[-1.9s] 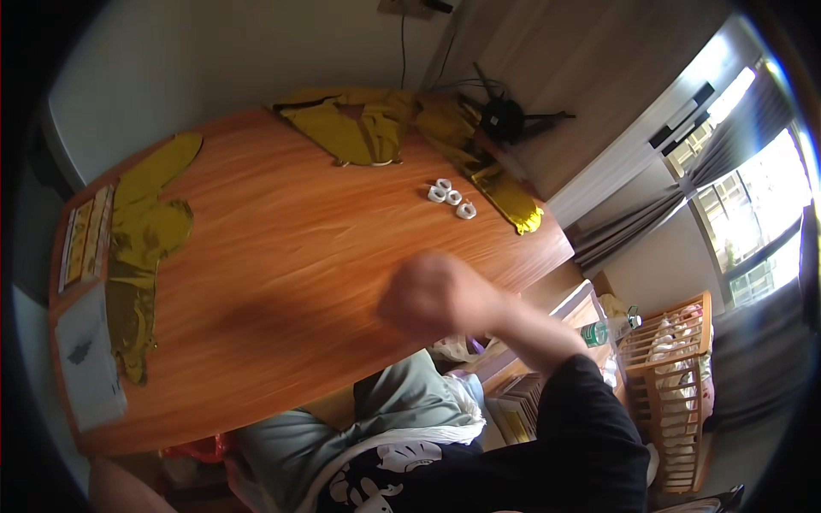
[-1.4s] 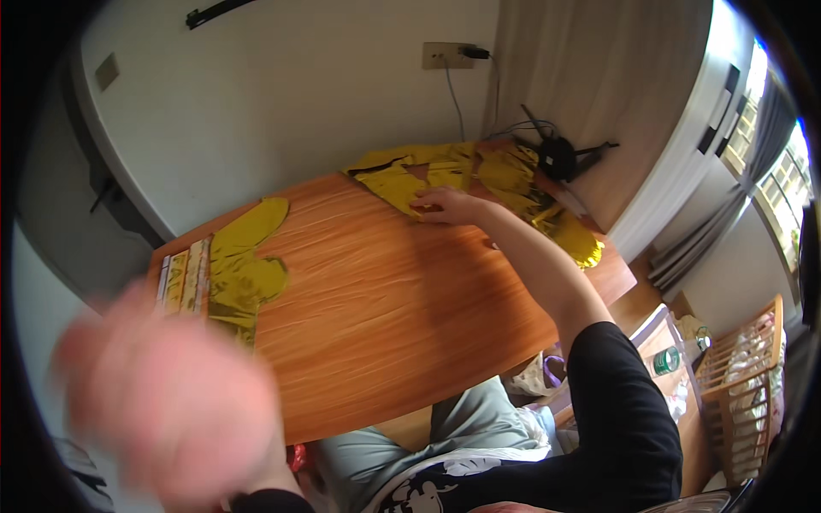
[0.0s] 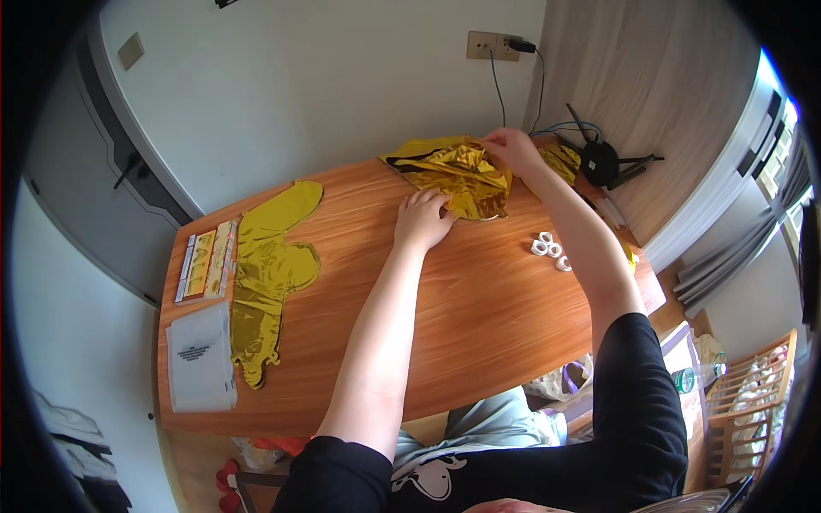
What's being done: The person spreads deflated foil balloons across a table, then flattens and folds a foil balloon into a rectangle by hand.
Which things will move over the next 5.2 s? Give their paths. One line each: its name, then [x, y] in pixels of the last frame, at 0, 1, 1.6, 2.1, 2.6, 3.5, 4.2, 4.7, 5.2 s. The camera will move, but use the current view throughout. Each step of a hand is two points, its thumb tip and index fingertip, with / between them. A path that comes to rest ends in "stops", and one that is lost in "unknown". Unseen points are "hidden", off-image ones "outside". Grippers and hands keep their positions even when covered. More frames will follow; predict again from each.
gold foil letter A balloon: [459, 177] [545, 70] [550, 512] [389, 363] [346, 319] [316, 364] [281, 390] stops
left hand: [450, 211]/[446, 196] [422, 187]/[383, 167] [464, 480]/[483, 473] [353, 327]/[335, 297] [266, 338]/[242, 313] [274, 376]/[238, 359] [271, 374]/[248, 360] stops
right hand: [481, 147]/[483, 141] [620, 109]/[620, 98] outside [409, 276]/[390, 234] [417, 325]/[415, 272] [412, 351]/[377, 321] [291, 367]/[285, 358] [304, 358]/[288, 350] [300, 336]/[290, 333]

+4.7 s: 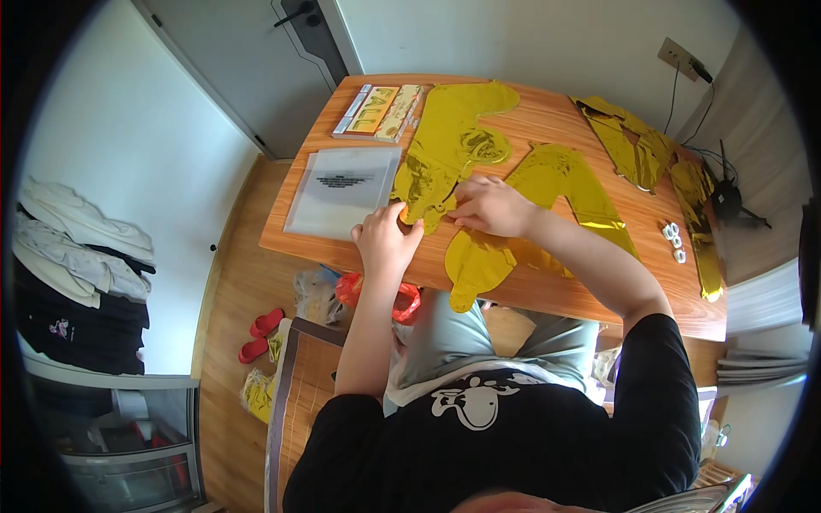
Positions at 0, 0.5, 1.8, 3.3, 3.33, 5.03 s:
gold foil letter F balloon: [446, 144] [449, 141] [448, 140] [559, 23] [565, 24] [441, 135]
right hand: [463, 223]/[451, 210] [464, 204]/[455, 197] [465, 209]/[457, 197] outside outside [437, 160]/[437, 159]

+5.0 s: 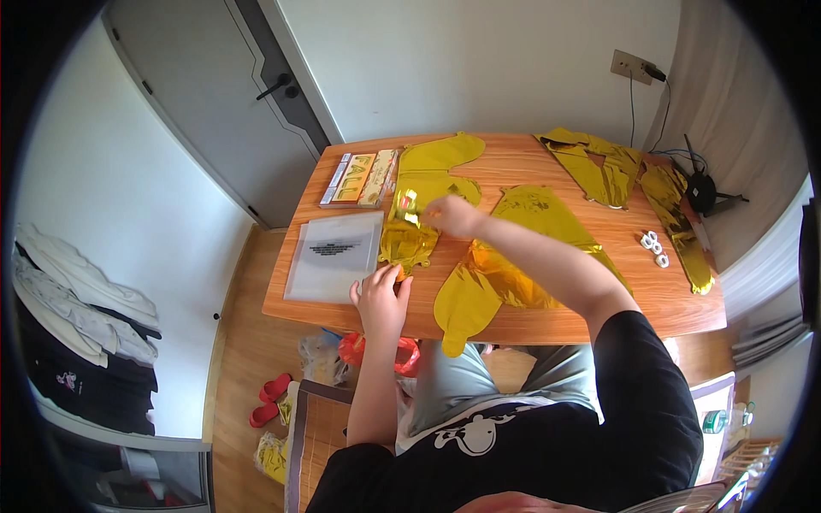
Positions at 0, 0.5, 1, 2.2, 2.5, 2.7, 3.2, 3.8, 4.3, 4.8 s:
gold foil letter A balloon: [520, 250] [520, 250] [520, 250] [526, 252] [523, 251] [522, 251] [506, 253] [490, 245] [568, 225] [568, 225]
gold foil letter F balloon: [426, 192] [605, 57] [565, 209] [579, 272] [589, 264] [582, 263] [569, 261] [568, 253] stops
left hand: [409, 280]/[397, 267] [413, 279]/[403, 267] [424, 291]/[410, 269] [462, 326]/[461, 302] unknown
right hand: [425, 217]/[425, 216] [625, 53]/[621, 51] [575, 282]/[561, 264] [542, 339]/[560, 313] [555, 325]/[577, 301] [561, 313]/[574, 294] [529, 308]/[537, 273] [530, 256]/[533, 216] [682, 391]/[667, 376] [718, 411]/[708, 397]

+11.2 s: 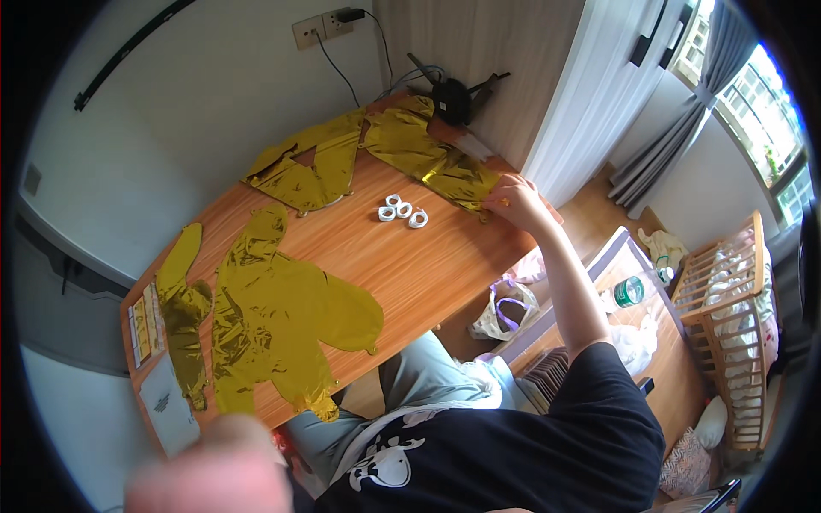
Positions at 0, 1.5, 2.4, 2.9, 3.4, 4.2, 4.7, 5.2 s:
gold foil letter L balloon: [430, 156] [448, 164] [445, 160] [449, 158] [457, 49] [518, 325] [428, 384] [435, 375]
right hand: [490, 205]/[490, 197] [495, 182]/[498, 181] [492, 174]/[498, 179] [492, 165]/[494, 158] [512, 29]/[512, 21] [473, 401]/[455, 405] [435, 381]/[411, 362] [436, 115]/[428, 105]

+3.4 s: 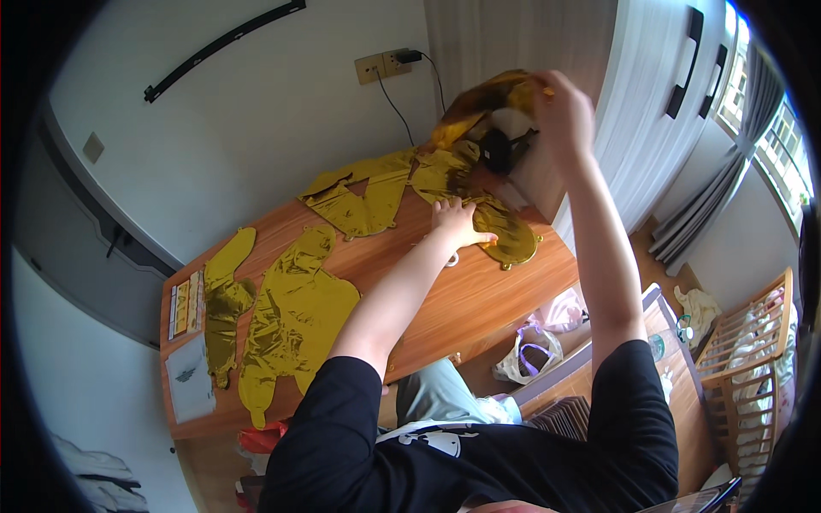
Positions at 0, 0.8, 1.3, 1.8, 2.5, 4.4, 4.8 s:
gold foil letter L balloon: [485, 103] [514, 364] [427, 406] [440, 402] [451, 402] [378, 481] [371, 473]
left hand: [496, 240]/[469, 204] [481, 392]/[497, 371] [425, 424]/[433, 409] [392, 439]/[396, 424] [386, 432]/[387, 420] [370, 489]/[375, 481] [364, 485]/[362, 475]
right hand: [535, 83]/[536, 75] [459, 425]/[441, 425] [430, 403]/[413, 382] [473, 157]/[466, 147] [475, 150]/[475, 146] [276, 424]/[274, 418] [306, 437]/[305, 427]

